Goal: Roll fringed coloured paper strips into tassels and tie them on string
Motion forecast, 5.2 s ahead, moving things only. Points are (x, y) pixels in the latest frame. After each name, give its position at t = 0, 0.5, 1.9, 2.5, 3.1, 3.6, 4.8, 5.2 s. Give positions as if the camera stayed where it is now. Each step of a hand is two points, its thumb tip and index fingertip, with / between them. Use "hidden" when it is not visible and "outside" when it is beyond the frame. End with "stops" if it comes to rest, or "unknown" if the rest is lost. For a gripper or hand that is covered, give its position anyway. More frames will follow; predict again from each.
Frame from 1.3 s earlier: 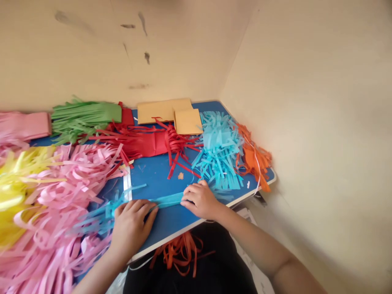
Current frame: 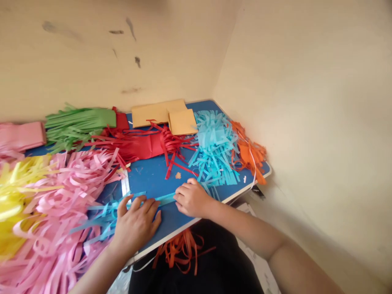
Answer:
light blue fringed paper tassel: (166, 199) (165, 198) (165, 196) (170, 199) (173, 195) (186, 253) hidden hidden
left hand: (158, 208)/(159, 203) (149, 207)/(154, 205) (158, 202)/(162, 200) (156, 207)/(156, 206) (165, 202)/(170, 200) (161, 258)/(177, 245) unknown
right hand: (176, 202)/(177, 200) (176, 195)/(179, 195) (172, 193)/(174, 195) (183, 193)/(184, 193) (178, 190)/(180, 193) (179, 252)/(180, 253) (179, 159)/(181, 163) (192, 146)/(191, 147)

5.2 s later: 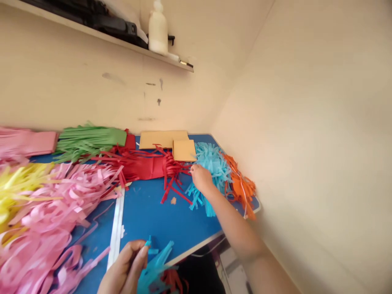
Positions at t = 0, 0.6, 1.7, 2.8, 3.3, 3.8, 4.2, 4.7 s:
light blue fringed paper tassel: hidden (163, 271) (166, 264) hidden hidden (196, 272) (182, 282) outside
white string: (246, 201) (246, 201) (246, 201) (246, 208) (249, 207) (209, 225) (194, 241) (169, 257)
right hand: (193, 172)/(191, 173) (176, 246)/(176, 243) (181, 249)/(179, 254) (245, 187)/(245, 191) (253, 190)/(251, 191) (202, 233)/(201, 236) (201, 199)/(201, 204) (169, 265)/(172, 274)

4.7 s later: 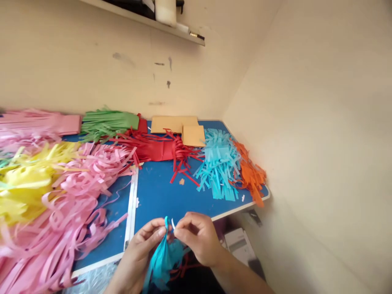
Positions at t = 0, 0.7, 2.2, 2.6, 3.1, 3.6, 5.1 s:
light blue fringed paper tassel: (164, 255) (167, 259) hidden (170, 248) stops
red fringed paper tassel: (160, 149) (160, 149) (159, 150) (162, 147) (161, 74) (193, 132) (165, 203)
white string: (173, 225) (176, 232) (247, 185) stops
right hand: (174, 232)/(176, 240) (178, 231)/(178, 232) (165, 158)/(167, 159) (167, 145)/(169, 147) (166, 69)/(163, 77) (203, 155)/(196, 157) unknown

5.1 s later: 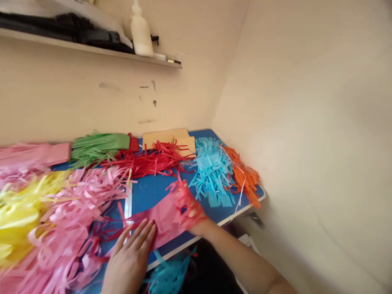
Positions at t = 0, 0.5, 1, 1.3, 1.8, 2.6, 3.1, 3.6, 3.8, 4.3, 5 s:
red fringed paper tassel: (162, 220) (169, 218) (165, 214) (170, 218) (167, 219) (170, 216) (166, 214) (169, 212) (167, 211) (168, 212) (163, 212)
left hand: (140, 248)/(156, 230) (151, 232)/(160, 219) (164, 258)/(166, 226) (159, 241)/(167, 228) (155, 216)/(153, 225) (156, 215)/(158, 215) (163, 226)/(165, 219) (160, 222)/(162, 219) (159, 217)/(157, 222) (159, 212)/(152, 219) (159, 215)/(163, 214)

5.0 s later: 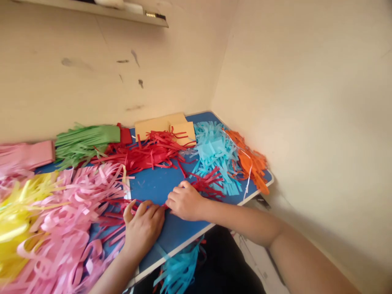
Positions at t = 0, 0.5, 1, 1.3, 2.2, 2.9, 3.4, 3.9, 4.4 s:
red fringed paper tassel: (165, 207) (170, 205) (170, 204) (169, 204) (171, 210) (175, 209) (171, 211) (172, 244) (170, 269)
left hand: (161, 211)/(165, 209) (156, 211)/(153, 215) (156, 213)/(165, 209) (162, 208)/(166, 208) (153, 224)/(162, 216) (159, 217)/(156, 221) (164, 217)/(172, 215) (157, 237)/(167, 234) (157, 253)/(164, 247)
right hand: (172, 204)/(175, 203) (183, 195)/(186, 196) (179, 200)/(182, 201) (172, 202)/(175, 200) (183, 200)/(183, 203) (188, 202)/(192, 202) (178, 209)/(176, 206) (167, 231)/(170, 232) (164, 247)/(170, 241)

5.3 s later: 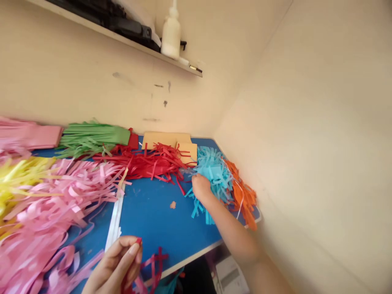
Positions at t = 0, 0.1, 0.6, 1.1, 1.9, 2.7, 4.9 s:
red fringed paper tassel: (141, 268) (144, 273) (152, 290) (151, 293) outside (177, 282) hidden
left hand: (138, 244)/(139, 246) (140, 243)/(141, 246) (160, 259)/(160, 260) (162, 257)/(164, 260) (173, 273)/(172, 272) (182, 273)/(188, 272) unknown
right hand: (198, 179)/(193, 180) (198, 180)/(193, 180) (168, 252)/(169, 243) (167, 256)/(171, 250) (171, 269)/(173, 269) (193, 267)/(191, 271) (246, 178)/(240, 181)

